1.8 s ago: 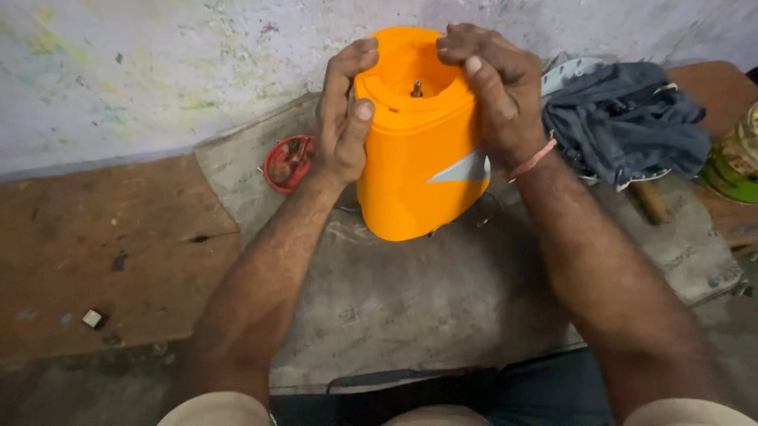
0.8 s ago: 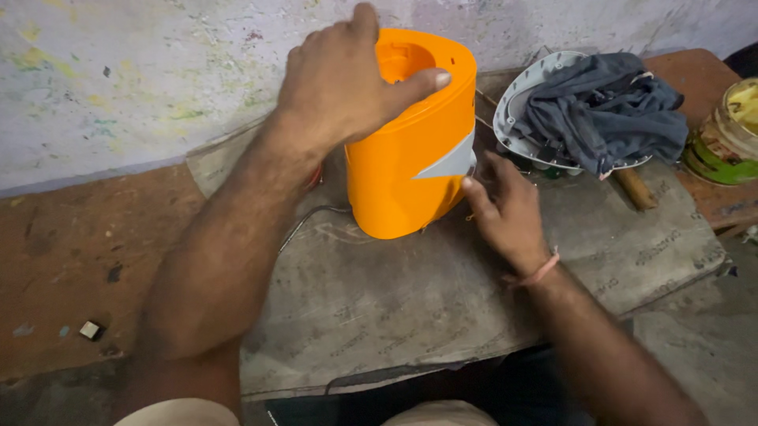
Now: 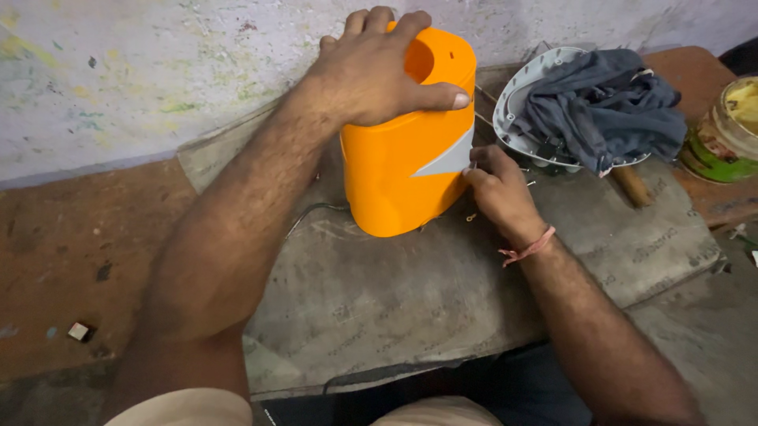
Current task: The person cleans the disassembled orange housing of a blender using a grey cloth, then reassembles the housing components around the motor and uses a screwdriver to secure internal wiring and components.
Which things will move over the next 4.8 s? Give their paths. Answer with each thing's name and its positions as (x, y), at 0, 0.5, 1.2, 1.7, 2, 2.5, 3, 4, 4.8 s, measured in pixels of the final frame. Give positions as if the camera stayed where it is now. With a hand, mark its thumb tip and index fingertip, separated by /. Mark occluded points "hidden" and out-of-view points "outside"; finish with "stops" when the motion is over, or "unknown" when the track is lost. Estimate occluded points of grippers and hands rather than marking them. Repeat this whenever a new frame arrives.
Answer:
orange blender housing: (407, 140) (388, 136) (334, 125) (325, 128) (326, 130) (320, 118) (384, 125) (391, 122) (386, 118)
left hand: (457, 107)/(419, 17) (378, 107)/(353, 10) (262, 110)/(244, 22) (242, 112)/(230, 27) (229, 107)/(209, 79) (196, 67)/(233, 69) (299, 64)/(346, 64) (322, 59)/(329, 81) (355, 64)/(361, 47)
right hand: (469, 171)/(470, 159) (482, 159)/(475, 144) (408, 120)/(407, 72) (383, 103)/(369, 95) (382, 103)/(378, 107) (415, 99)/(408, 92) (448, 82)/(469, 90) (451, 80)/(467, 82) (439, 80)/(459, 81)

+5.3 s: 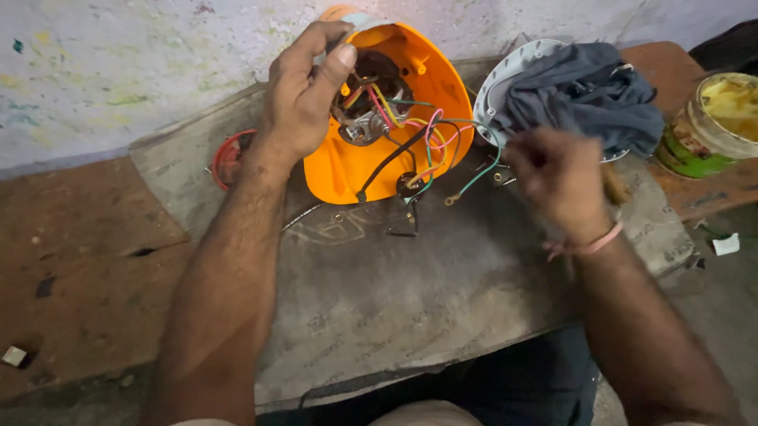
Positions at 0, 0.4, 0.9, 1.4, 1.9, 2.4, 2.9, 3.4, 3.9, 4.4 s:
orange blender housing: (388, 114) (390, 113) (396, 110) (393, 109) (391, 109) (385, 111) (387, 111) (388, 112) (373, 118) (380, 115)
small silver screw: hidden hidden (513, 174) hidden hidden hidden hidden hidden (387, 69) (388, 64)
left hand: (348, 51)/(351, 33) (349, 51)/(352, 32) (350, 48)/(354, 33) (349, 48)/(353, 33) (349, 51)/(353, 36) (353, 54)/(357, 35) (352, 55)/(355, 34) (355, 63)/(383, 47) (348, 72)/(378, 56) (370, 70)/(377, 56)
right hand: (509, 153)/(513, 143) (483, 181)/(482, 172) (458, 227)/(460, 217) (503, 184)/(501, 174) (509, 184)/(506, 177) (505, 177)/(513, 172) (410, 164)/(398, 147) (424, 122)/(430, 111) (394, 73)/(403, 65) (403, 66)/(409, 50)

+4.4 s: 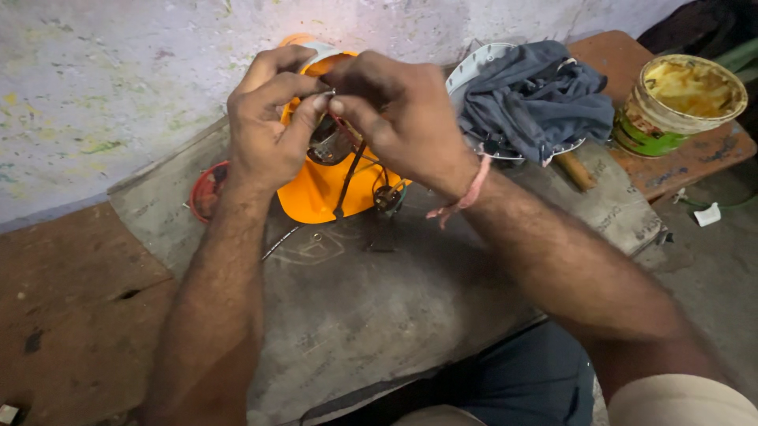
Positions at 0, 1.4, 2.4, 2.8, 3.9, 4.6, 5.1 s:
orange blender housing: (334, 140) (358, 132) (351, 132) (358, 128) (357, 131) (351, 136) (352, 136)
grey cloth: (535, 99) (613, 138) (494, 222) (494, 222) (494, 222) (475, 238) (524, 220)
grey plastic blender base cover: (503, 99) (503, 99) (501, 99) (610, 13) (539, 73) (506, 79) (506, 79)
right hand: (345, 93)/(348, 77) (676, 80)/(645, 51) (540, 153)/(530, 136) (630, 60)/(642, 45) (559, 112)/(566, 110) (445, 204)/(444, 191) (522, 188)/(499, 167)

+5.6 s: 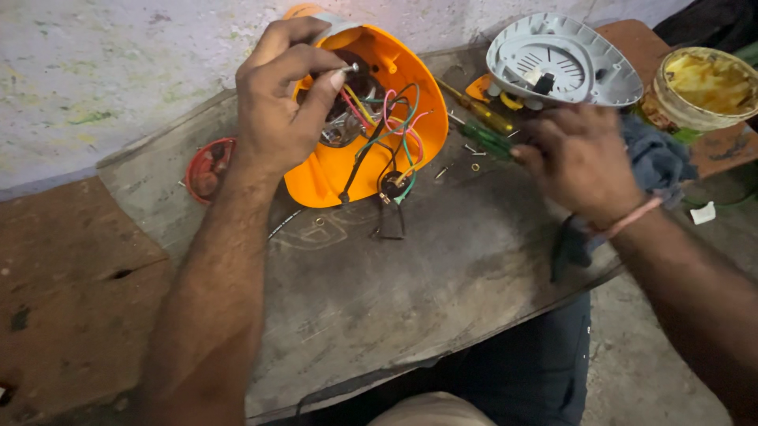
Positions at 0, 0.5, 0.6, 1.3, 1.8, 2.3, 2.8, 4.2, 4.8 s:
green-handled screwdriver: (480, 135) (481, 126) (490, 122) (481, 110) (477, 109) hidden hidden hidden (509, 157)
right hand: (521, 155)/(535, 135) (497, 136)/(502, 128) (511, 131)/(517, 125) (530, 136)/(546, 129) (517, 130)/(534, 129) (517, 116)/(534, 118) (530, 86)/(553, 78) (556, 142)/(583, 148) (503, 147)/(516, 135)

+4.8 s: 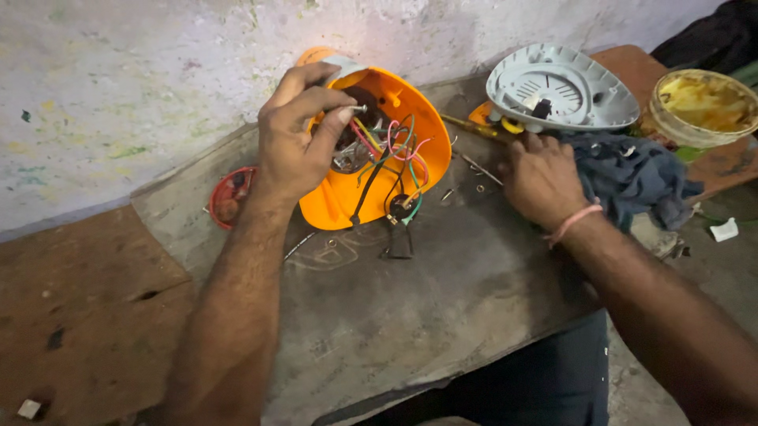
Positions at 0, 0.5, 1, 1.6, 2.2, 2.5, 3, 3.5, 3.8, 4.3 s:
green-handled screwdriver: (491, 176) (511, 193) stops
yellow-handled screwdriver: (483, 131) (473, 130) (497, 133) (483, 147) (488, 153) (491, 150) (493, 142) (496, 149) (477, 160) (519, 155)
right hand: (503, 167)/(515, 155) (488, 167)/(499, 156) (527, 153)/(534, 160) (557, 165)/(551, 142) (552, 175)/(548, 152) (553, 175)/(552, 155) (556, 164)/(552, 144) (536, 169)/(538, 153) (514, 182)/(520, 164) (537, 173)/(548, 170)

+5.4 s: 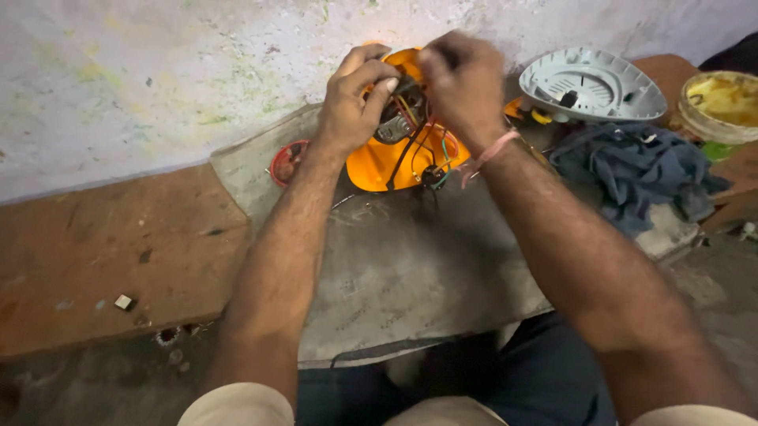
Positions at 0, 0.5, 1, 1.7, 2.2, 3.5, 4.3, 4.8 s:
orange blender housing: (406, 121) (414, 120) (413, 122) (421, 120) stops
left hand: (392, 80)/(397, 70) (386, 75)/(399, 40) (386, 72)/(398, 46) (391, 73)/(400, 46) stops
right hand: (426, 50)/(428, 49) (406, 117)/(415, 117) (413, 103)/(409, 95) (411, 97)/(407, 92) (404, 79)/(401, 71) (388, 73)/(400, 77) stops

